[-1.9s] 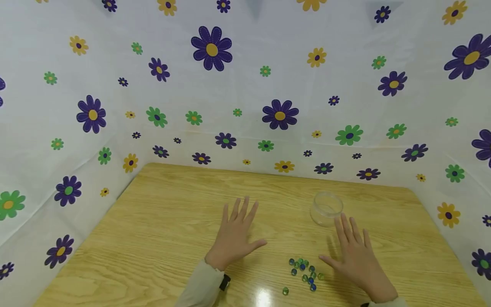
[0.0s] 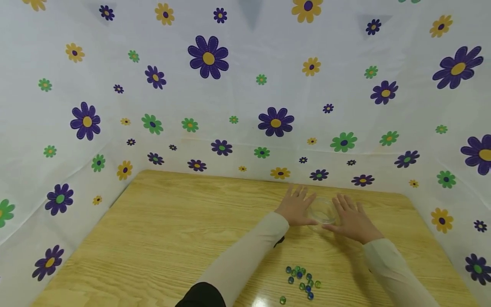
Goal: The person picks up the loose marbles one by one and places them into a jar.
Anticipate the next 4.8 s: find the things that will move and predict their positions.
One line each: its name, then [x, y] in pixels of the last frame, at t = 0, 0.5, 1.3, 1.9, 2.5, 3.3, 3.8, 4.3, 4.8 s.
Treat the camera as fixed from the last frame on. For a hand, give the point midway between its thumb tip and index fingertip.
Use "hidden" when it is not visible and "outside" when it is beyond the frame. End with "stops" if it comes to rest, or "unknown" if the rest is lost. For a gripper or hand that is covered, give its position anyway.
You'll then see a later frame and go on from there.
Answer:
clear round jar: [323, 212] [307, 212] [280, 221] [263, 231] [256, 234] [253, 236] [250, 238] stops
left hand: [304, 205] [292, 206] unknown
right hand: [315, 208] [301, 209] [276, 215] [261, 221] [255, 224] [253, 226] [250, 229] [248, 230] [252, 228]

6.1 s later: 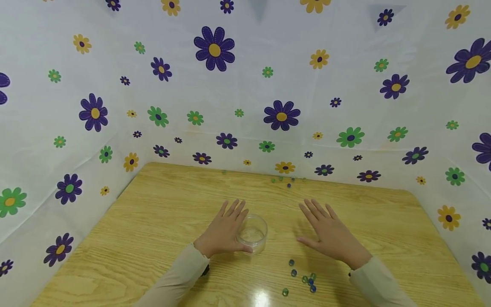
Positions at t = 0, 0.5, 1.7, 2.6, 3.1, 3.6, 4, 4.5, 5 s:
right hand: [288, 216] [289, 224] [280, 242] [280, 245] [279, 249] [279, 252] [278, 255] [280, 253] [281, 251]

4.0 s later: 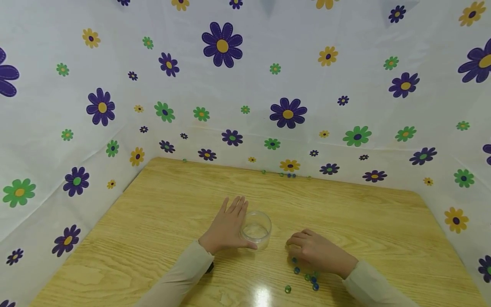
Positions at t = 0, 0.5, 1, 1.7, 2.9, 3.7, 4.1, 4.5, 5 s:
blue glass marble: [295, 260] [296, 258] [297, 257] [295, 256] [280, 226] [262, 232] [251, 225] stops
right hand: [282, 253] [284, 251] [285, 249] [285, 250] [270, 224] [256, 222] [257, 223] [262, 224] [271, 230]

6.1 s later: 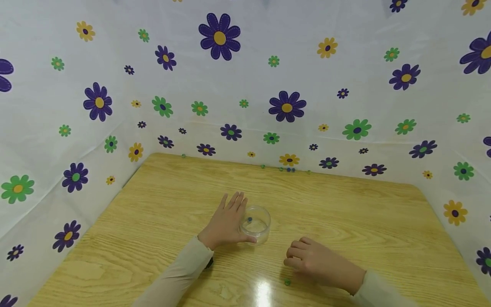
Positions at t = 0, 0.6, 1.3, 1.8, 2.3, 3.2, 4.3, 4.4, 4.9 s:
green glass marble: [288, 282] hidden hidden hidden hidden hidden [271, 222] [270, 221] [267, 216]
right hand: [279, 263] [276, 275] [273, 276] [274, 277] [275, 272] [272, 243] [261, 218] [260, 216] [257, 213]

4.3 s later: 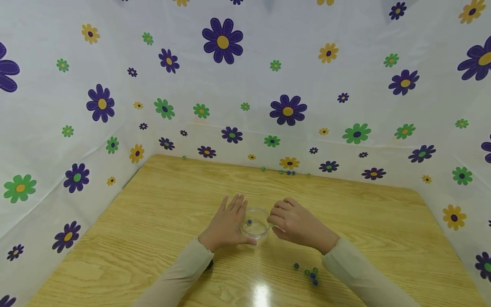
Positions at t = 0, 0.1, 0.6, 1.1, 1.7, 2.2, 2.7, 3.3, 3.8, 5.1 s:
green glass marble: [272, 224] [271, 223] [267, 218] [261, 221] [253, 221] stops
right hand: [262, 220] [261, 218] [257, 215] [254, 213] [260, 214] [274, 223] [283, 237] [283, 256] stops

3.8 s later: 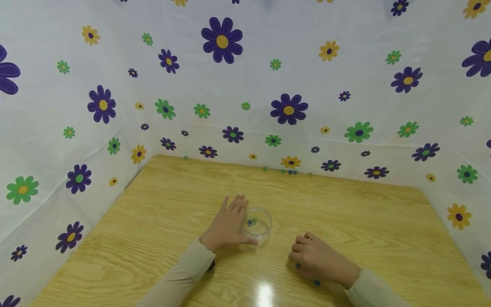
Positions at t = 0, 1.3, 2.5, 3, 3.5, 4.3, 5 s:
blue glass marble: [298, 265] [298, 262] [295, 243] hidden hidden [266, 222] [259, 220]
right hand: [283, 259] [285, 257] [283, 235] [274, 224] [265, 218] [257, 216] [262, 217]

